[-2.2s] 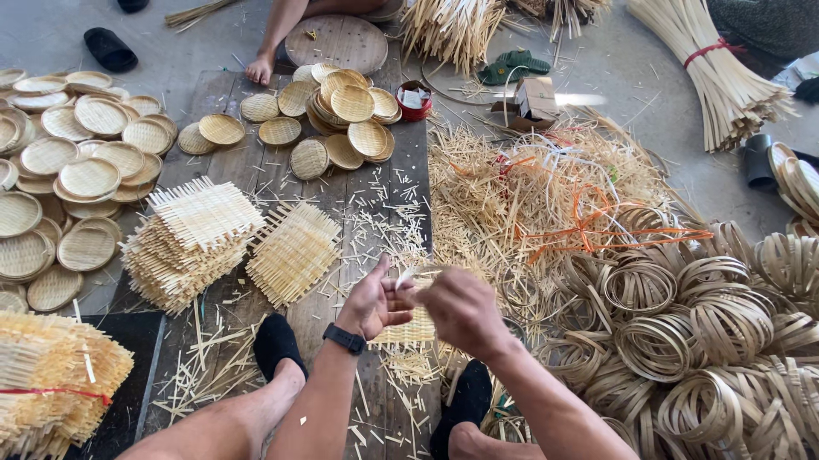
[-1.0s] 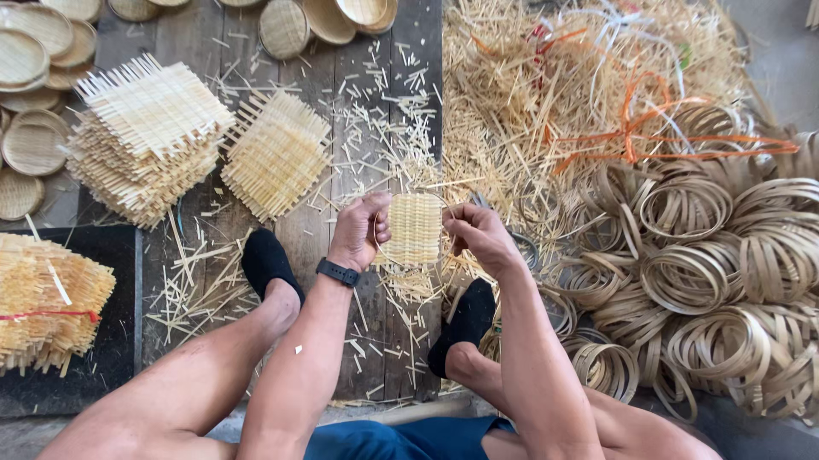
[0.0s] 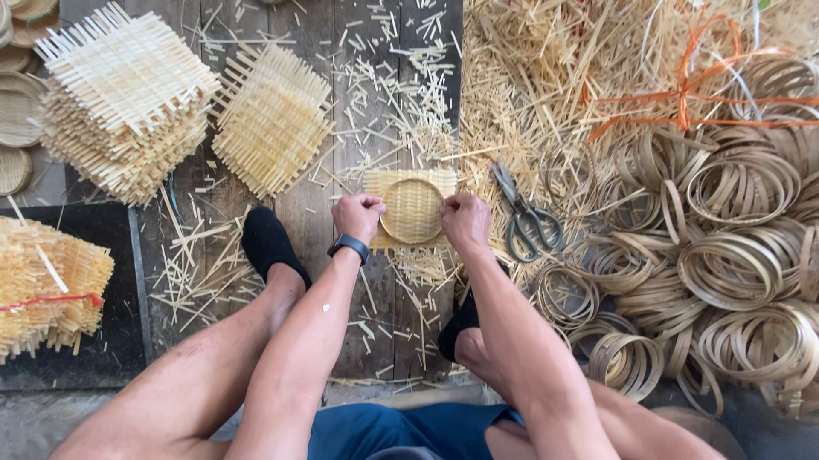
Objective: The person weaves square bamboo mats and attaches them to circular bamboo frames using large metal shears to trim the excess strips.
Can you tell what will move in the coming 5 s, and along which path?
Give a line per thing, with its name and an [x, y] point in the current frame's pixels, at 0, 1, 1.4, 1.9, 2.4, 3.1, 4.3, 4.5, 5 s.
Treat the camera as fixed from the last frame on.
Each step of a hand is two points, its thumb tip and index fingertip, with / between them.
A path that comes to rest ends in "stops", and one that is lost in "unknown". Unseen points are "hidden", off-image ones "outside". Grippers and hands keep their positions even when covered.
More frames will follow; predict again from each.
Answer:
large metal shears: [522, 210] [522, 210] [522, 210] [522, 210] [522, 210] [522, 210] [522, 210] [503, 239] [495, 276]
thin bamboo ring: [413, 211] [416, 232] [412, 239] [425, 231] [421, 228] [417, 235] [408, 238] [403, 246] [406, 244]
square woven bamboo mat: [411, 208] [411, 208] [411, 208] [434, 233] [433, 231] [426, 240] [403, 224] [401, 224] [416, 205]
left hand: [382, 206]/[377, 199] [387, 221]/[383, 218] [387, 228]/[383, 223] [425, 194]/[427, 192] [424, 191]/[420, 191] [421, 199]/[419, 199] [389, 267]/[397, 263] [406, 263]/[392, 232] [402, 253]/[417, 222]
right hand: [446, 208]/[447, 204] [446, 224]/[447, 223] [446, 232]/[446, 231] [408, 253]/[405, 275] [436, 231]/[440, 242] [440, 211]/[446, 212] [546, 253]/[545, 250] [504, 272]/[523, 254] [484, 289]/[502, 289]

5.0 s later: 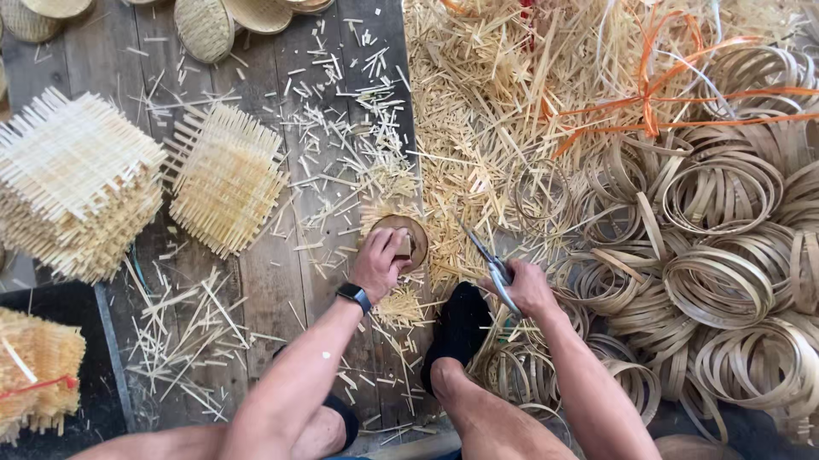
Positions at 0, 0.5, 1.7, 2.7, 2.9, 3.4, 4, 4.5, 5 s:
large metal shears: [495, 268] [463, 236] [453, 233] [457, 240] [452, 240] [448, 241] [444, 239] [443, 241] [480, 227]
round wooden mold with block handle: [398, 244] [403, 225] [405, 241] [398, 246] [402, 247] [404, 255] stops
thin bamboo ring: [398, 244] [401, 225] [406, 241] [398, 246] [402, 246] [404, 252] stops
square woven bamboo mat: [390, 213] [399, 192] [417, 215] hidden hidden hidden hidden hidden hidden
left hand: [397, 253]/[406, 221] [404, 245]/[399, 215] [410, 256]/[405, 230] [401, 259]/[406, 232] [395, 263]/[411, 236] [417, 268]/[408, 234] [391, 270]/[415, 244] [389, 278]/[420, 257] [387, 254]/[399, 227]
right hand: [485, 282]/[508, 278] [463, 256]/[490, 242] [471, 249]/[492, 236] [487, 249]/[498, 243] [462, 252]/[488, 236] [461, 258]/[486, 235] [454, 257]/[480, 234] [453, 259]/[482, 238] [492, 254]/[513, 239]

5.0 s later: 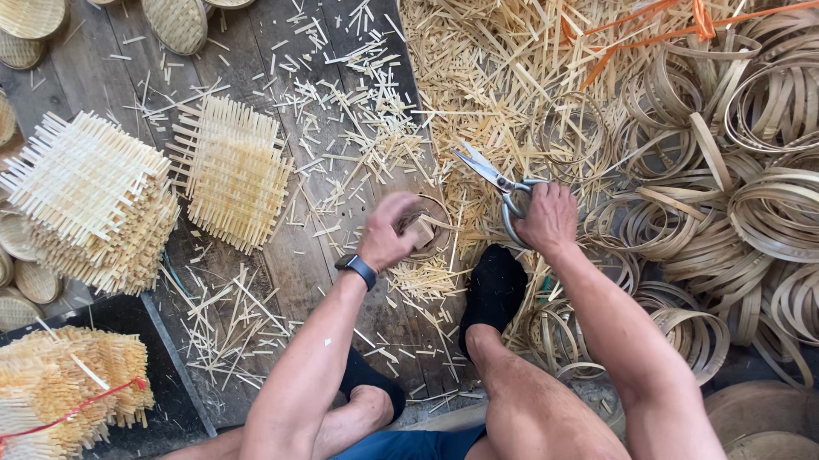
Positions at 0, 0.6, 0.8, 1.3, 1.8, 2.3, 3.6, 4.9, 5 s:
round wooden mold with block handle: [420, 230] [426, 244] [426, 244] [417, 234] [427, 231] [431, 233] [396, 227] hidden hidden
thin bamboo ring: [420, 226] [426, 237] [427, 239] [417, 232] [422, 217] [391, 234] hidden hidden hidden
square woven bamboo mat: hidden hidden hidden hidden [422, 212] [391, 234] hidden hidden hidden
square woven bamboo mat: [237, 178] [237, 178] [237, 178] [237, 178] [237, 178] [237, 178] [223, 169] [388, 227] [388, 228]
left hand: [406, 229]/[414, 200] [412, 209]/[411, 205] [410, 209]/[408, 210] [402, 247]/[408, 243] [408, 218]/[411, 205] [377, 201]/[379, 226] [262, 206]/[250, 192] [369, 239]/[361, 227] [367, 239]/[359, 228]
right hand: [518, 213]/[539, 193] [446, 228]/[451, 229] [445, 226]/[451, 231] [442, 234]/[449, 239] [420, 241]/[438, 238] [447, 232]/[440, 238] [422, 230]/[421, 237] [422, 225]/[424, 214] [422, 225]/[424, 215]

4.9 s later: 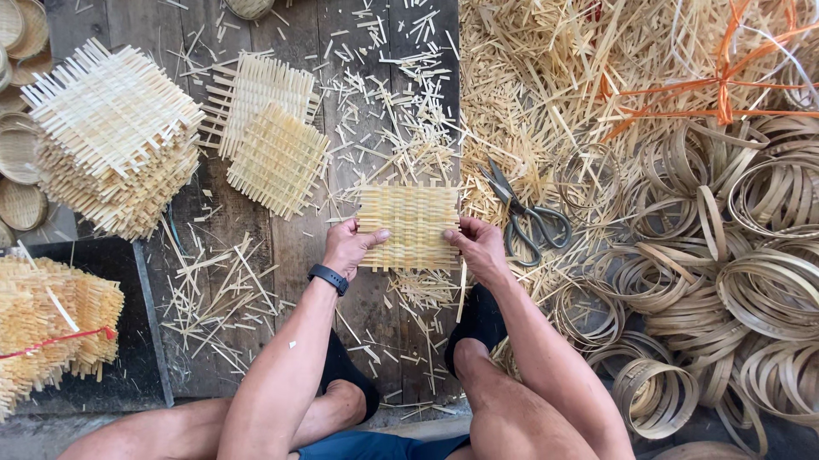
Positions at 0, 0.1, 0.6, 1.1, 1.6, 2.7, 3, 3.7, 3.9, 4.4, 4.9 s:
square woven bamboo mat: [408, 227] [408, 228] [404, 228] [412, 222] [422, 225] [423, 224] [420, 229] [417, 223] [421, 221] [439, 220] [439, 220]
thin bamboo ring: hidden hidden hidden hidden hidden hidden hidden hidden [600, 179] [600, 179] [635, 192]
left hand: [386, 234]/[379, 221] [384, 234]/[377, 222] [381, 235]/[375, 223] [427, 213]/[450, 210] [422, 221]/[464, 203] [445, 204]/[459, 204] [411, 211]/[456, 188] [391, 227]/[386, 195] [391, 224]/[385, 204] [386, 216]/[365, 194] [348, 204]/[329, 188]
right hand: [444, 232]/[445, 222] [443, 232]/[446, 223] [440, 234]/[448, 225] [448, 260]/[464, 242] [451, 259]/[466, 245] [451, 257]/[462, 242] [456, 247]/[480, 230] [456, 227]/[465, 226] [458, 226]/[468, 223] [535, 196]/[545, 195] [611, 217]/[619, 205]

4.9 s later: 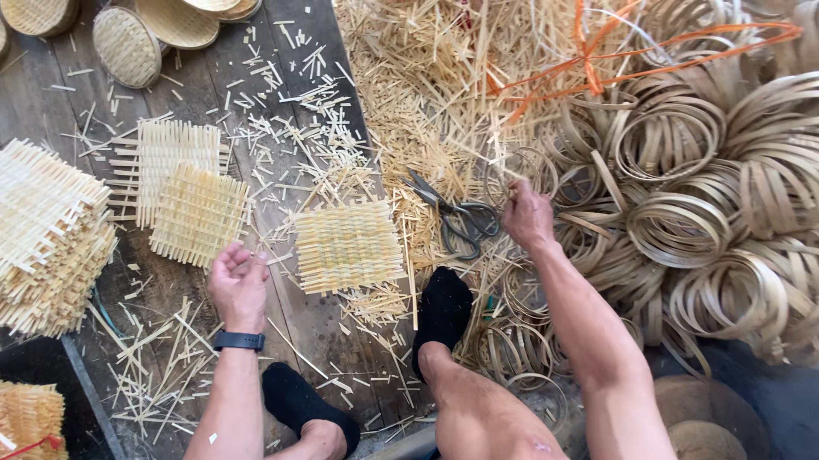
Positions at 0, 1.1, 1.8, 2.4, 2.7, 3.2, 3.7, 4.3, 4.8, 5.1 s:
thin bamboo ring: [527, 175] [392, 354] [340, 272] [364, 254] [362, 246] [363, 237] [363, 231] [365, 231] [360, 234] [367, 230]
left hand: [264, 255]/[242, 245] [318, 259]/[383, 298] [258, 242]/[284, 257] [323, 254]/[323, 273] [313, 242]/[311, 262] [325, 241]/[322, 238] [328, 235]/[322, 228] [330, 233]/[322, 229] [331, 218]/[328, 206] [352, 200]/[352, 197]
right hand: [512, 202]/[516, 190] [361, 350]/[341, 336] [392, 236]/[377, 239] [374, 242]/[402, 274] [381, 230]/[386, 266] [388, 229]/[390, 222] [388, 223]/[392, 216] [388, 224]/[393, 215] [379, 222]/[389, 241] [359, 260]/[359, 276]

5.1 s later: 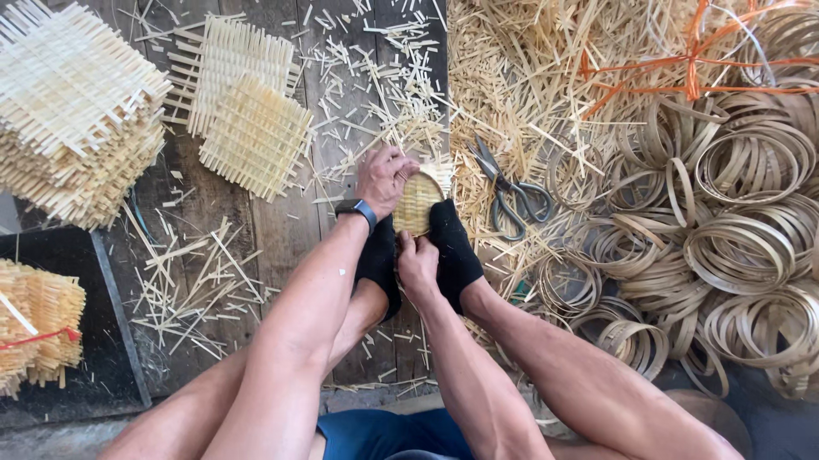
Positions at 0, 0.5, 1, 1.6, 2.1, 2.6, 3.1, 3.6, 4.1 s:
large metal shears: [503, 185] [503, 185] [503, 185] [492, 213] [503, 232] [470, 220] [475, 216] [483, 221] [476, 218]
square woven bamboo mat: [415, 199] [415, 204] [422, 236] [418, 207] [415, 189] [413, 191] [420, 190] [426, 193] [429, 195]
thin bamboo ring: [415, 203] [414, 206] [419, 233] [405, 235] [410, 221] stops
left hand: [416, 168]/[414, 166] [415, 168]/[413, 169] [422, 223]/[423, 201] [414, 248]/[411, 216] [401, 230]/[428, 210] [416, 232]/[418, 209] [428, 237]/[413, 202] [428, 232]/[404, 205] [420, 244]/[422, 213]
right hand: [403, 231]/[398, 247] [436, 186]/[441, 191] [494, 225]/[499, 229] [506, 248]/[521, 223] [496, 253]/[516, 244] [495, 234]/[506, 218] [504, 225]/[513, 218] [501, 229]/[519, 225] [492, 231]/[514, 216]

